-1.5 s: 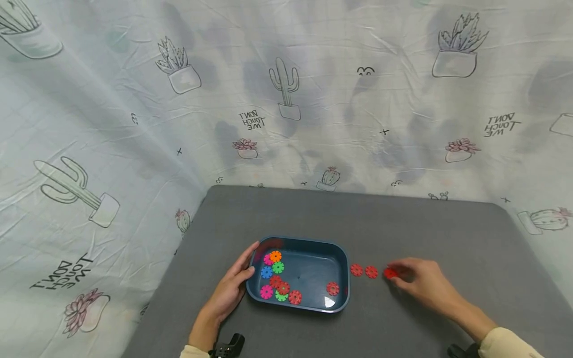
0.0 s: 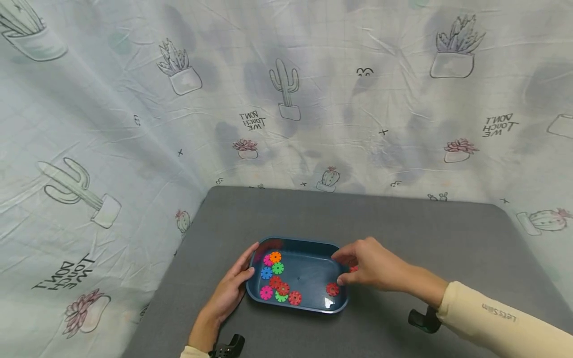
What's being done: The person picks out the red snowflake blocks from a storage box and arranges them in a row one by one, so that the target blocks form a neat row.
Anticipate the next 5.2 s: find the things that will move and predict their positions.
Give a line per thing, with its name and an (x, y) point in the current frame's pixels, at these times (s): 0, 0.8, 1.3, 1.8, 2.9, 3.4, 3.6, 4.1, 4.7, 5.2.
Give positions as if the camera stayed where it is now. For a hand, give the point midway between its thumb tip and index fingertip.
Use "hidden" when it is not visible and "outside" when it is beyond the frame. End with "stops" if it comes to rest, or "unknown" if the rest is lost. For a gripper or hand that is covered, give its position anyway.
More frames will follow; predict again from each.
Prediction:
red snowflake block: (333, 289) hidden hidden hidden hidden hidden hidden hidden (278, 266) (280, 266)
right hand: (332, 275) (325, 291) (311, 278) (301, 275) (283, 276) (284, 279) (281, 281) (272, 270) (272, 274) (275, 274)

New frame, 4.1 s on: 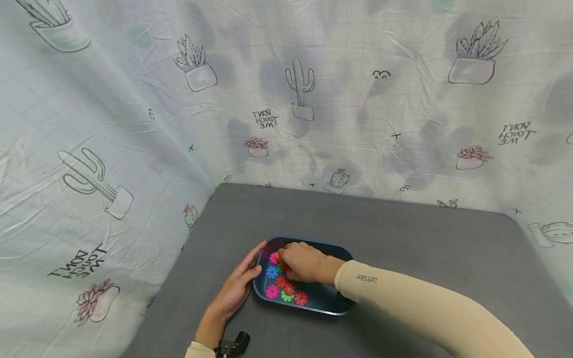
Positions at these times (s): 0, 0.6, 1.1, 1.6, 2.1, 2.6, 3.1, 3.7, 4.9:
red snowflake block: hidden (285, 266) (288, 266) (295, 260) (322, 261) (386, 285) (417, 284) (427, 271) (408, 282)
right hand: (280, 270) (280, 274) (283, 274) (289, 269) (318, 266) (385, 289) (417, 291) (427, 277) (409, 289)

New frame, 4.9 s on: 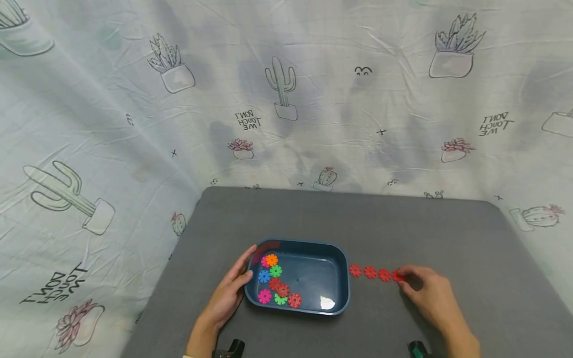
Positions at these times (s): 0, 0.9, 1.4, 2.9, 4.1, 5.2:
red snowflake block: (283, 290) (283, 290) (283, 290) (292, 293) (403, 266) (417, 277)
right hand: (398, 283) (316, 261) (292, 288) (285, 295) (403, 270) (415, 279)

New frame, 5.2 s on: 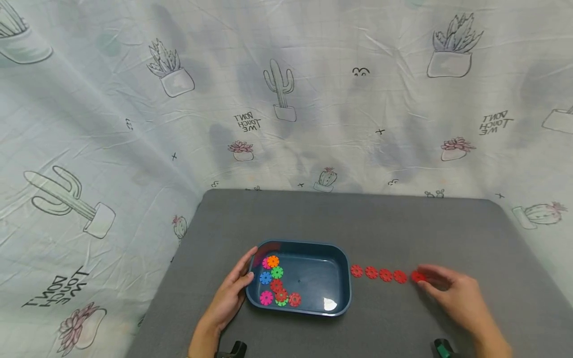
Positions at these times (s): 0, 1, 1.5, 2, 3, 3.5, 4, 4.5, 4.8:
right hand: (417, 279) (419, 274) (382, 263) (313, 268) (271, 297) (269, 299) (269, 300) (268, 298) (271, 290)

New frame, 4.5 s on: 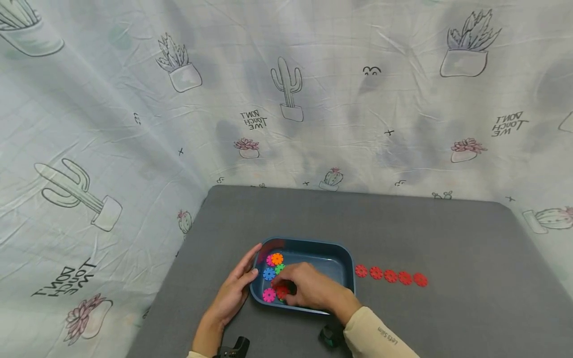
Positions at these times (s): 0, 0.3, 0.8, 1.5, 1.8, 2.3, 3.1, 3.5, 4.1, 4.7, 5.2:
red snowflake block: (282, 291) (282, 284) (308, 275) (381, 281) (428, 284) (445, 282) (438, 281) stops
right hand: (273, 295) (275, 287) (304, 276) (380, 282) (428, 285) (444, 286) (437, 285) (442, 287) (411, 268) (325, 274) (295, 291)

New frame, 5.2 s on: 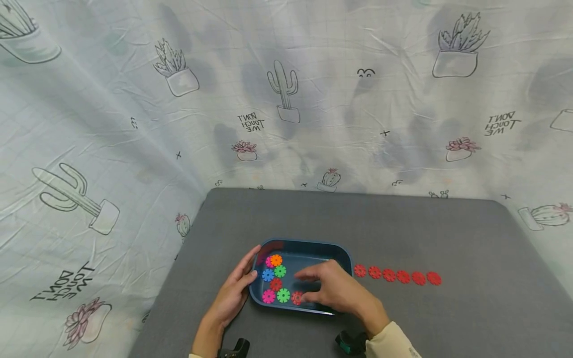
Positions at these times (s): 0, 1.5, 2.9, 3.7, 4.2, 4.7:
right hand: (294, 292) (281, 300) stops

